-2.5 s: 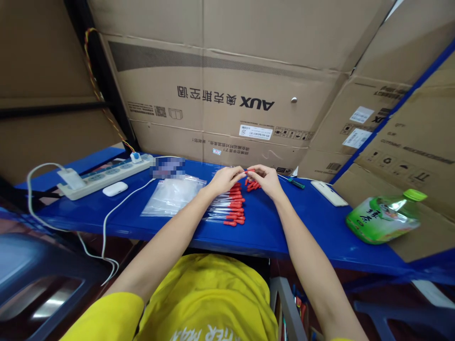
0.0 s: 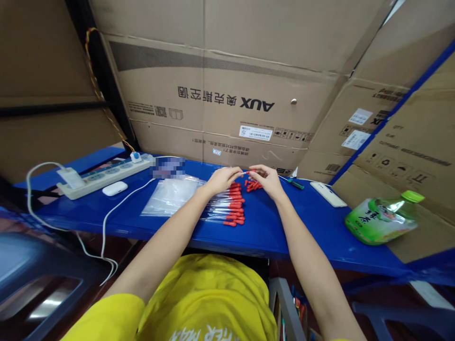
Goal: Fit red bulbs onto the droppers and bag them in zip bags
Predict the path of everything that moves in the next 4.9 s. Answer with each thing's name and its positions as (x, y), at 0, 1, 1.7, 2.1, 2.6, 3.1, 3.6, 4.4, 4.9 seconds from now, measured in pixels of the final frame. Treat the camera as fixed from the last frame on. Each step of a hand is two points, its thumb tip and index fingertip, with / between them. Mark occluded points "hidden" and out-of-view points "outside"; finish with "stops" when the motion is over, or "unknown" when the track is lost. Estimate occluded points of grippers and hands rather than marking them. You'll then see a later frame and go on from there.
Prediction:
clear glass dropper tube: (242, 172) (241, 174) (241, 174) (242, 172) (242, 168) (230, 172) (225, 175) stops
red rubber bulb: (252, 171) (249, 175) (249, 175) (250, 172) (251, 168) (239, 173) (232, 177) stops
left hand: (242, 174)/(243, 177) (243, 176)/(243, 180) (244, 176)/(244, 181) (245, 174)/(245, 178) (242, 163)/(241, 165) (200, 148)/(210, 162) (203, 149)/(206, 165) (210, 154)/(208, 166) (212, 155)/(209, 166)
right hand: (249, 173)/(249, 170) (249, 176)/(249, 175) (247, 176)/(248, 175) (249, 174)/(248, 172) (252, 171)/(254, 169) (234, 176)/(239, 176) (229, 180)/(232, 182) stops

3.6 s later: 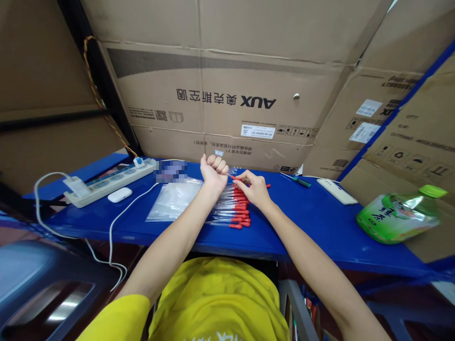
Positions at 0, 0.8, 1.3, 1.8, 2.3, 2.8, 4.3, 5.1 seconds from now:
clear glass dropper tube: (229, 176) (229, 176) (229, 177) (229, 175) (229, 184) (226, 188) hidden hidden
red rubber bulb: hidden hidden hidden hidden hidden hidden (268, 184) (256, 170)
left hand: (205, 151)/(209, 167) (213, 155)/(211, 168) (214, 157)/(212, 168) (211, 153)/(209, 167) (228, 173)/(228, 170) (227, 184)/(230, 184) (237, 171)/(236, 174) (243, 170)/(241, 179)
right hand: (233, 181)/(236, 183) (233, 182)/(236, 184) (233, 181)/(235, 182) (233, 179)/(234, 181) (242, 180)/(241, 179) (237, 185)/(237, 185) (268, 188)/(265, 187) (256, 175)/(254, 174)

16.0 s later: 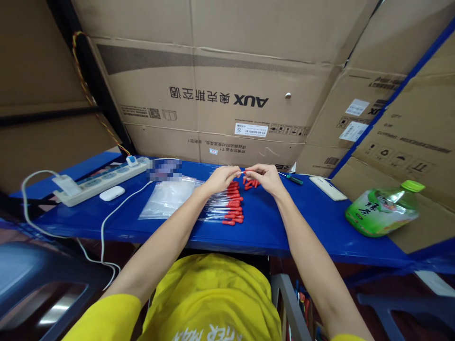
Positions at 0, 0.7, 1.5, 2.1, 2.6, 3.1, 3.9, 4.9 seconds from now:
left hand: (241, 173)/(239, 180) (242, 172)/(242, 175) (242, 170)/(243, 177) (243, 170)/(242, 178) (243, 170)/(241, 171) (239, 171)/(239, 177) stops

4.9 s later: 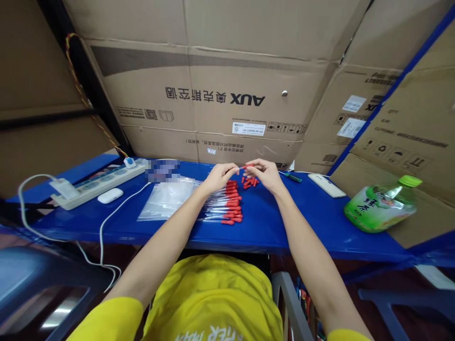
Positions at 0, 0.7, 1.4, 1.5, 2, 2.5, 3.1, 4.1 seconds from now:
clear glass dropper tube: (240, 168) (238, 169) (237, 169) (237, 170) (230, 174) (219, 186) (216, 189) hidden
red rubber bulb: (248, 166) (246, 168) (245, 168) (245, 170) (243, 169) (231, 182) (228, 185) hidden
clear glass dropper tube: hidden hidden hidden hidden hidden (221, 171) (222, 173) (236, 169)
left hand: (240, 169)/(239, 177) (238, 171)/(239, 176) (239, 171)/(239, 177) (239, 172)/(240, 177) (227, 162)/(231, 168) (216, 175)/(216, 173) (220, 177)/(219, 176) (233, 169)/(234, 170)
right hand: (247, 169)/(246, 166) (245, 171)/(245, 170) (244, 171)/(244, 170) (243, 172)/(243, 170) (241, 172)/(240, 171) (231, 184)/(231, 182) (227, 188)/(228, 187) (245, 170)/(243, 170)

